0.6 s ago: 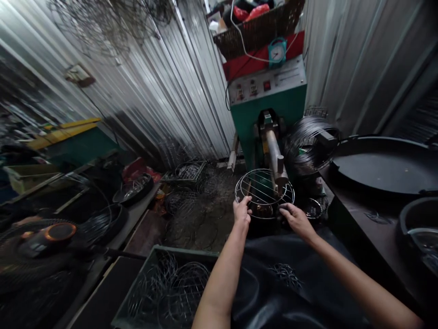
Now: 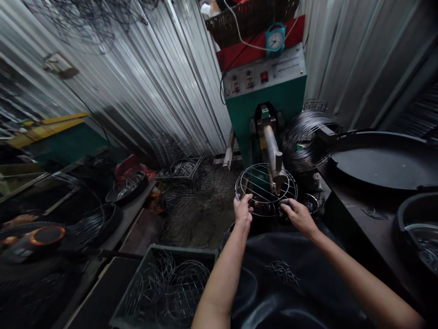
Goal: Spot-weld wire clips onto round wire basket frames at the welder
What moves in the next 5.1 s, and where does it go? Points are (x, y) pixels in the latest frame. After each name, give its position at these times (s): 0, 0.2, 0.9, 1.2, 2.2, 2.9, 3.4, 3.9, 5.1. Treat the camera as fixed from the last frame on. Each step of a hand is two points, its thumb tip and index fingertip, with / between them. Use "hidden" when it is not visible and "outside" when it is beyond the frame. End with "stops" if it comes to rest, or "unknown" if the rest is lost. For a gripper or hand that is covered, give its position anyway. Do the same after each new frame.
left hand: (252, 194)/(242, 193) (252, 192)/(243, 193) (253, 187)/(246, 192) (253, 188)/(247, 192) (246, 184)/(241, 190) (240, 192)/(237, 200) (242, 193)/(237, 199) (240, 190)/(236, 197) (242, 194)/(236, 198)
right hand: (281, 204)/(279, 206) (281, 204)/(279, 205) (279, 199)/(279, 200) (280, 199)/(279, 201) (293, 268)/(290, 263) (301, 274)/(295, 263) (305, 272)/(304, 278) (306, 277)/(305, 283) (324, 260)/(321, 257)

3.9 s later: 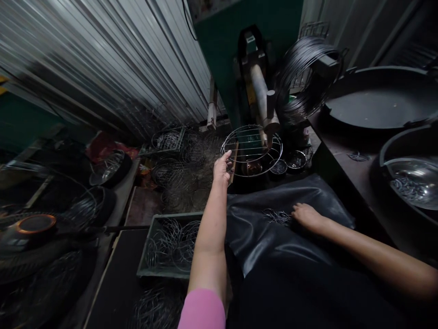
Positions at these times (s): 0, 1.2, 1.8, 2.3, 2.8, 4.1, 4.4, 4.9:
round wire basket frame: (252, 151) (252, 150) (255, 151) (257, 150) (255, 147) (258, 143) stops
left hand: (231, 149)/(228, 157) (234, 153)/(228, 158) (238, 156)/(231, 160) (241, 153)/(234, 157) (239, 152)/(230, 155) (242, 146)/(234, 152) stops
right hand: (296, 216)/(295, 220) (312, 200)/(310, 198) (312, 197)/(317, 198) (282, 165)/(279, 163) (273, 159)/(273, 160) (274, 153)/(273, 155) (273, 151)/(272, 154) (305, 184)/(304, 185)

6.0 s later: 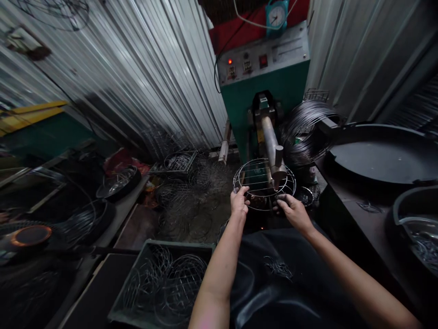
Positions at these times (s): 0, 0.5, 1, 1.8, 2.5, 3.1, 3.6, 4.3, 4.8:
left hand: (248, 186)/(240, 189) (250, 184)/(244, 189) (247, 178)/(242, 183) (249, 185)/(242, 188) (252, 184)/(244, 186) (252, 183)/(246, 187) (235, 202)/(236, 206) (224, 224)/(221, 221) (225, 225)/(222, 222)
right hand: (276, 200)/(275, 200) (278, 197)/(277, 197) (303, 218)/(299, 215) (282, 201)/(278, 200) (279, 200)/(276, 200) (278, 195)/(275, 196) (298, 262)/(294, 260) (304, 273)/(297, 266) unknown

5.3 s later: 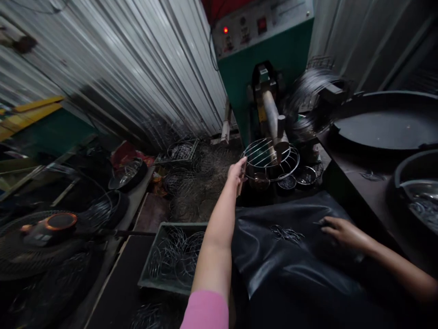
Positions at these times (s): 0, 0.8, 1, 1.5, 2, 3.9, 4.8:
left hand: (246, 159)/(243, 165) (251, 160)/(246, 166) (251, 161)/(245, 167) (253, 162)/(245, 167) (254, 162)/(247, 167) (251, 160)/(244, 164) (254, 164)/(247, 168)
right hand: (322, 229)/(320, 230) (303, 182)/(298, 181) (284, 173)/(280, 173) (281, 176)/(278, 176) (283, 174)/(280, 174) (315, 201)/(318, 205) (282, 173)/(280, 174)

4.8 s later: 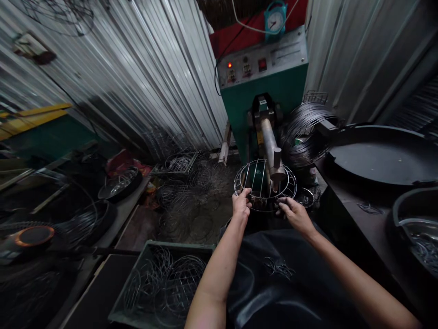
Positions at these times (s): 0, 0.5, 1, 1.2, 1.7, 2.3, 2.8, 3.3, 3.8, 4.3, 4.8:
round wire basket frame: (265, 185) (264, 184) (266, 186) (266, 186) (264, 186) (265, 187) (263, 186) (264, 186) (262, 188) (264, 188) (262, 194)
left hand: (250, 188)/(243, 191) (250, 184)/(244, 190) (244, 182)/(245, 191) (247, 181)/(243, 187) (245, 183)/(238, 191) (248, 184)/(241, 190) (246, 184)/(239, 191) (246, 183)/(240, 193) (245, 186)/(239, 196) (245, 187)/(242, 175) (259, 196)/(267, 193)
right hand: (277, 202)/(276, 202) (277, 198)/(276, 199) (292, 204)/(288, 201) (309, 228)/(306, 227) (276, 203)/(273, 203) (278, 200)/(276, 202) (276, 198)/(274, 199) (276, 195)/(275, 198) (277, 195)/(275, 197) (311, 229)/(309, 224) (317, 237)/(313, 233)

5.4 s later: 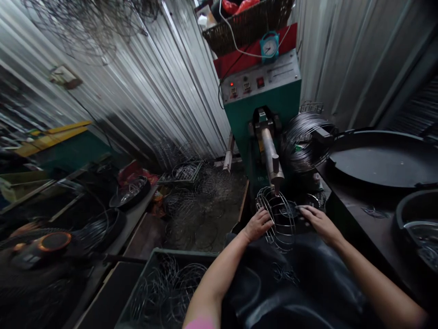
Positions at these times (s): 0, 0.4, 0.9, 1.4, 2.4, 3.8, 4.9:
left hand: (269, 227)/(273, 228) (271, 226)/(274, 223) (271, 218)/(273, 216) (275, 221)/(275, 214) (280, 225)/(275, 213) (275, 222)/(273, 209) (279, 217)/(269, 205)
right hand: (299, 211)/(296, 211) (290, 212)/(288, 214) (282, 206)/(283, 208) (279, 200)/(281, 203) (288, 216)/(287, 219) (287, 215)/(286, 216) (283, 207)/(283, 208)

